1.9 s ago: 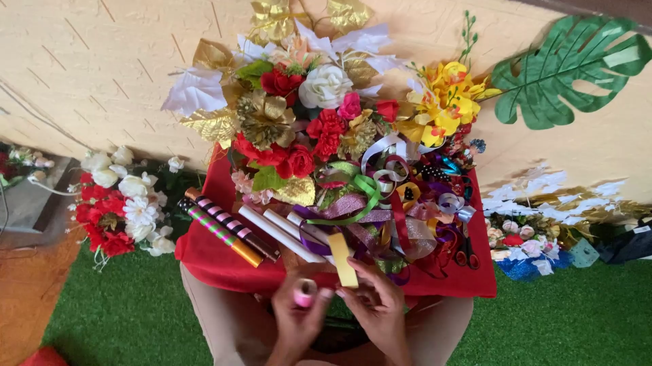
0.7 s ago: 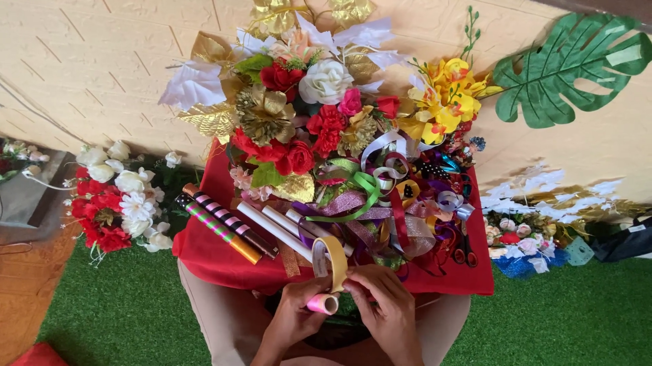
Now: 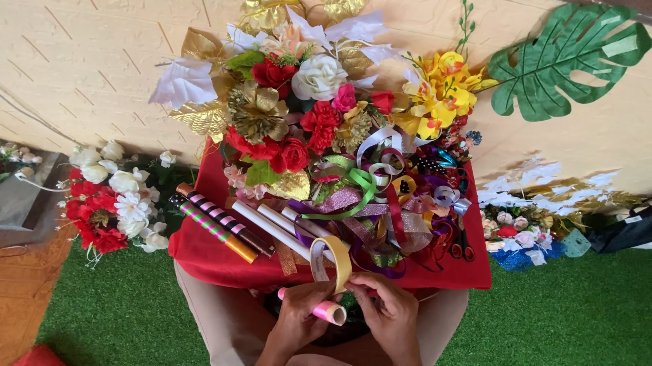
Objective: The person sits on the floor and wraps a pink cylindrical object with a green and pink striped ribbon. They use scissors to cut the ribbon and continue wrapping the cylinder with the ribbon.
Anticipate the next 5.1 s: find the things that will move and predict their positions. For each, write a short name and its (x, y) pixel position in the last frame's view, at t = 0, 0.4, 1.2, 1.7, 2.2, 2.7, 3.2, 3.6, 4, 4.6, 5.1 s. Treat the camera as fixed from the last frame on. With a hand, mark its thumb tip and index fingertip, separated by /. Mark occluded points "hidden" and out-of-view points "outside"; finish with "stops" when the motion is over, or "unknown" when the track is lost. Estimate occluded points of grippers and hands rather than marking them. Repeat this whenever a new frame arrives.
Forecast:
pink ribbon-wrapped tube: (314, 306) (311, 304) (310, 304) (311, 304) (311, 303) (313, 301) (315, 292) (316, 294) (319, 287) (318, 290) (308, 291)
yellow tape roll: (330, 263) (330, 263) (328, 262) (328, 262) (329, 266) (329, 267) (334, 276) (335, 283) (334, 284) (333, 285) (324, 286)
black-handled scissors: (461, 241) (461, 241) (461, 241) (461, 241) (461, 241) (461, 241) (461, 241) (461, 241) (461, 241) (463, 241) (515, 271)
left hand: (340, 303)/(339, 286) (340, 300)/(340, 281) (339, 294)/(340, 277) (339, 296)/(338, 276) (335, 299)/(341, 278) (341, 292)/(339, 277) (339, 286)/(342, 297) (341, 287)/(334, 307) (340, 284)/(333, 303) (337, 289)/(329, 304) (331, 289)/(328, 305)
right hand: (350, 288)/(352, 280) (354, 284)/(354, 279) (353, 275)/(353, 271) (348, 276)/(351, 276) (348, 268)/(353, 271) (344, 273)/(349, 277) (342, 268)/(346, 270) (342, 264)/(346, 268) (340, 262)/(341, 262) (458, 249)/(467, 247) (505, 287)/(517, 276)

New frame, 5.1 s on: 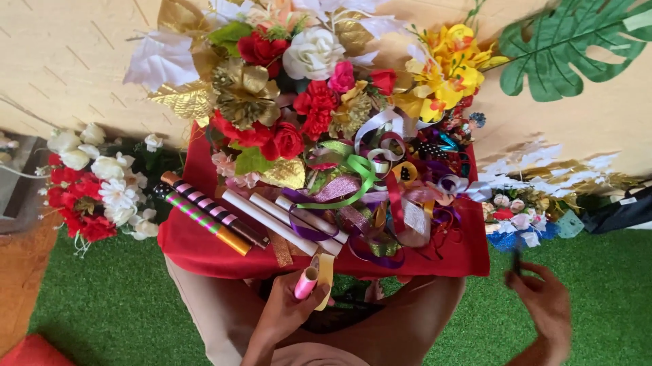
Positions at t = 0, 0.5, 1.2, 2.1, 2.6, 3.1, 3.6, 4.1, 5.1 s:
pink ribbon-wrapped tube: (305, 286) (301, 288) (301, 291) (309, 286) (306, 299) stops
black-handled scissors: (517, 260) (396, 282) (370, 280) (390, 303) (383, 295) (367, 287) stops
left hand: (329, 283)/(326, 300) (326, 286)/(321, 299) (326, 290)/(319, 302) (330, 283)/(327, 298) (330, 295)/(327, 308) (329, 296)/(325, 311) stops
right hand: (506, 275)/(518, 263) (408, 318)/(394, 290) (384, 305)/(371, 295) (420, 330)/(368, 303) (388, 335)/(380, 298) (387, 325)/(366, 300) (388, 320)/(365, 291) stops

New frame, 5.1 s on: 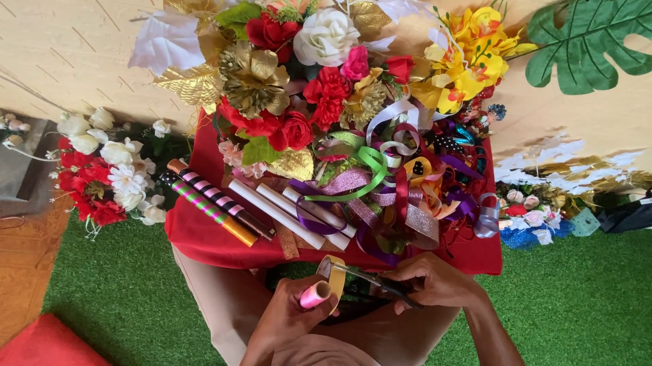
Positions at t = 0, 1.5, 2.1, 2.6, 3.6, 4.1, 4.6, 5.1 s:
pink ribbon-wrapped tube: (313, 297) (289, 275) (248, 264) (241, 260) (254, 261) (275, 270) (282, 283) (288, 278)
yellow tape roll: (330, 282) (305, 255) (264, 245) (256, 241) (265, 242) (290, 252) (303, 261) (302, 250)
black-handled scissors: (377, 280) (370, 296) (314, 224) (274, 200) stops
green satin ribbon: (373, 163) (373, 163) (373, 163) (373, 163) (401, 166) (363, 297) (347, 273) (317, 287)
left hand: (339, 296)/(329, 311) (321, 284)/(313, 273) (283, 259)/(274, 248) (277, 253)/(257, 271) (287, 253)/(274, 270) (307, 268)/(304, 268) (316, 271)/(314, 272) (312, 253)/(312, 248)
right hand: (393, 315)/(375, 289) (402, 308)/(377, 285) (331, 245)/(321, 213) (287, 225)/(288, 216) (482, 218)/(484, 222) (369, 297)/(368, 295) (350, 274)/(350, 273) (315, 294)/(314, 292)

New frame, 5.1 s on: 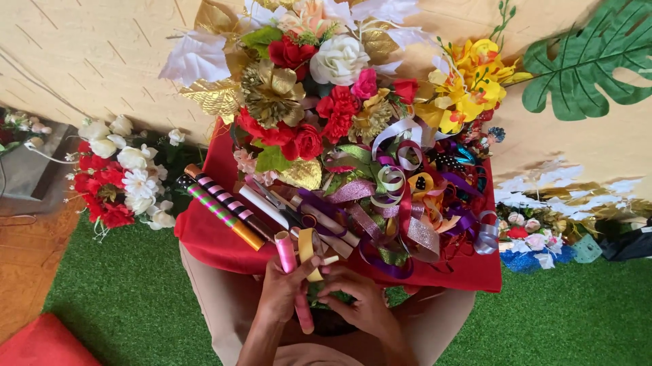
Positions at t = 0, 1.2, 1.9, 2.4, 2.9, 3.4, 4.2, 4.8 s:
pink ribbon-wrapped tube: (294, 282) (282, 297) (313, 314) (315, 305) (311, 300) (333, 279) (301, 288) (297, 293)
yellow tape roll: (310, 254) (336, 211) stops
green satin ribbon: (322, 293) (350, 279) (344, 274) (345, 265) (359, 273) (349, 275) (339, 271) (344, 275)
left hand: (319, 259)/(319, 254) (277, 265)/(301, 265) (326, 268)/(353, 286) (343, 289)/(340, 273) (326, 272)/(343, 276) (339, 276)/(349, 263) (339, 269)/(334, 268) (340, 274)/(332, 274)
right hand: (320, 299)/(319, 296) (354, 273)/(353, 271) (342, 277)/(344, 272) (350, 260)/(349, 256) (364, 273)/(363, 269) (351, 275)/(352, 267) (343, 271)/(344, 265) (350, 276)/(347, 272)

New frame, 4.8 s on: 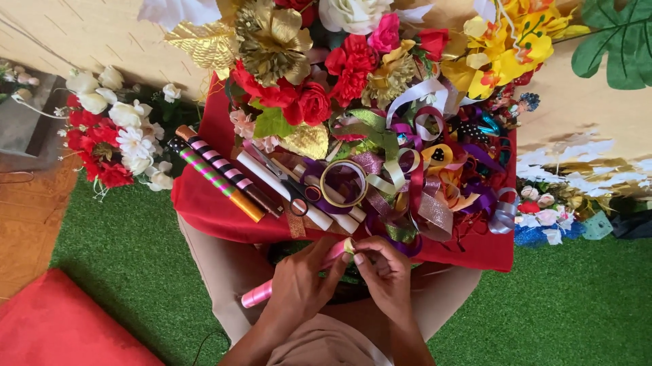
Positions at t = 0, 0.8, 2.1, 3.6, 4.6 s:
pink ribbon-wrapped tube: (298, 272) (296, 272) (298, 269) (300, 249) (295, 240)
black-handled scissors: (286, 182) (286, 182) (286, 182) (283, 179) (350, 214)
green satin ribbon: (349, 253) (350, 251) (347, 257) (307, 247) (299, 245)
left hand: (346, 255)/(337, 254) (345, 254)/(334, 254) (344, 247)/(340, 256) (303, 244)/(298, 260) (296, 239)/(295, 255)
right hand: (356, 256)/(353, 252) (353, 249)/(353, 252) (355, 251)/(354, 248) (300, 200)/(301, 179) (360, 229)/(345, 219)

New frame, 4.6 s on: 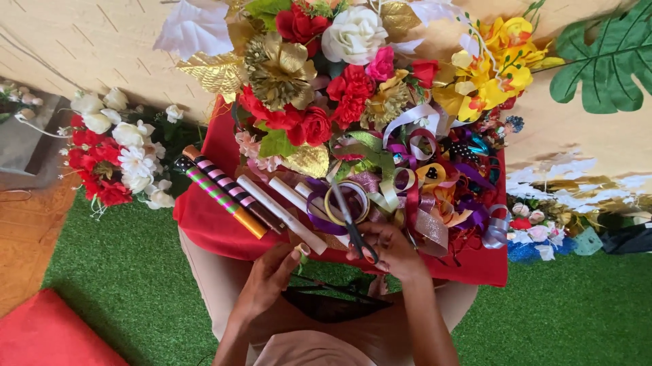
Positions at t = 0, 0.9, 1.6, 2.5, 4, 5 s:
pink ribbon-wrapped tube: (298, 254) (310, 263) (314, 298) (310, 295) (306, 274) (299, 278)
yellow tape roll: (347, 202) (356, 203) (348, 236) (348, 245) (328, 247) (328, 247)
black-handled scissors: (351, 229) (387, 230) (426, 262) (355, 220) (377, 246) (378, 244)
green satin ribbon: (303, 259) (316, 270) (354, 290) (353, 278) (332, 265) (332, 265)
left hand: (300, 253)/(298, 269) (306, 263)/(325, 260) (352, 285)/(363, 277) (351, 271)/(348, 286) (326, 258)/(336, 266) (327, 258)/(334, 269)
right hand: (361, 243)/(346, 234) (366, 229)/(378, 222) (374, 257)/(388, 257) (361, 238)/(360, 214) (394, 274)/(378, 250) (392, 268)/(376, 244)

